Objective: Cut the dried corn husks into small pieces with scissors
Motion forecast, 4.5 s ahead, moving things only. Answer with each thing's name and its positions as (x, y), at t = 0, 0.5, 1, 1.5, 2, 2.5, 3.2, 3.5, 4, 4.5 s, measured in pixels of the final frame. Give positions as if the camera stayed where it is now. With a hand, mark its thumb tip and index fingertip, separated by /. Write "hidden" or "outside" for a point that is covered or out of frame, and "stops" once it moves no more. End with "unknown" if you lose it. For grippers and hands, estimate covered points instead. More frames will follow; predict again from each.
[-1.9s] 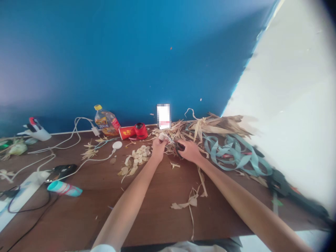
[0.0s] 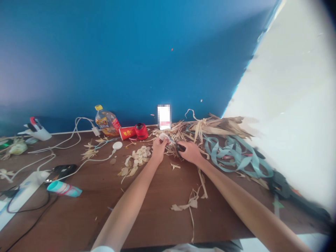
left hand: (168, 138)/(167, 138) (169, 138)/(168, 137) (169, 137)/(168, 136) (167, 136)/(168, 137) (167, 136)/(169, 140) (167, 137)/(169, 139) (169, 137)/(171, 143) stops

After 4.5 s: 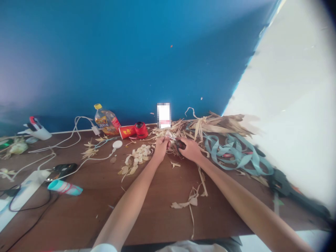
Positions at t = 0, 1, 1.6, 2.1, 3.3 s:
left hand: (169, 136)/(169, 143) (170, 136)/(171, 141) (167, 135)/(168, 136) (166, 135)/(168, 138) (165, 134)/(166, 140)

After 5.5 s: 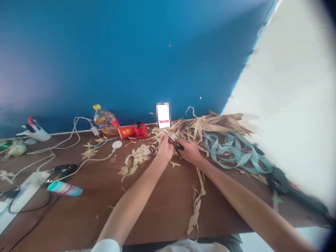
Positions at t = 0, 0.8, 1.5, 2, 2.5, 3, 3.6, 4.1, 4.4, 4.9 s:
black-handled scissors: (176, 143) (177, 143) (178, 143) (178, 143) (179, 143) (177, 144) (176, 145) (177, 149) (177, 151) (177, 153)
small dried corn husk piece: (165, 134) (165, 134) (163, 132) (164, 133) (164, 133) (164, 133) (163, 135) (161, 140) (160, 144) hidden
left hand: (165, 130)/(169, 132) (167, 131)/(168, 137) (167, 131)/(167, 136) (168, 133)/(167, 137) (168, 133)/(167, 136) (168, 134)/(166, 138) (164, 137)/(163, 139) (164, 142)/(160, 145) (162, 144)/(159, 147) (161, 150)/(158, 150)
right hand: (180, 147)/(176, 141) (180, 146)/(175, 141) (180, 146)/(177, 143) (178, 147)/(176, 144) (179, 146)/(176, 144) (177, 147)/(176, 148) (177, 149)/(175, 148) (175, 153)/(173, 151) (175, 155)/(173, 153) (176, 156)/(176, 156)

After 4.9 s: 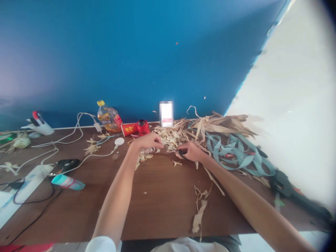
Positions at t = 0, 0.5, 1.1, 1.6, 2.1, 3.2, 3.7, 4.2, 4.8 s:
black-handled scissors: (179, 152) (179, 152) (180, 152) (180, 152) (180, 152) (181, 148) (183, 144) stops
small dried corn husk piece: hidden hidden hidden hidden (167, 143) (164, 136) (164, 134) (165, 132) (168, 132)
right hand: (179, 155)/(178, 155) (179, 157)/(175, 155) (179, 157)/(175, 154) (178, 157)/(176, 156) (179, 158)/(176, 155) (178, 153)/(174, 148) (179, 147)/(177, 146) stops

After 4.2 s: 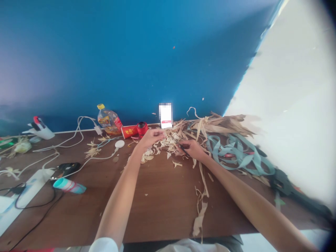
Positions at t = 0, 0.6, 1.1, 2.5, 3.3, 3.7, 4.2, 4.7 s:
small dried corn husk piece: (165, 134) (167, 134) (168, 134) (169, 134) (169, 141) (169, 142) (170, 143) (167, 137)
left hand: (166, 136)/(166, 133) (168, 135)/(170, 136) (171, 135)/(170, 136) (172, 135)/(172, 135) (169, 138)/(167, 145) (168, 138)/(165, 146) (169, 139)/(168, 146) (170, 136)/(170, 140)

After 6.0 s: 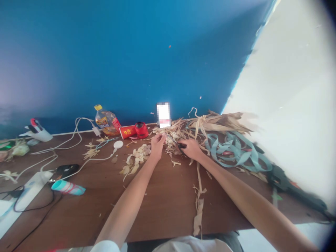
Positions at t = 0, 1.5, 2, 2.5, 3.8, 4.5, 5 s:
black-handled scissors: (180, 145) (182, 140) (177, 142) (190, 115) (178, 145) (180, 143) (176, 146)
right hand: (180, 147)/(177, 144) (175, 142)/(175, 139) unknown

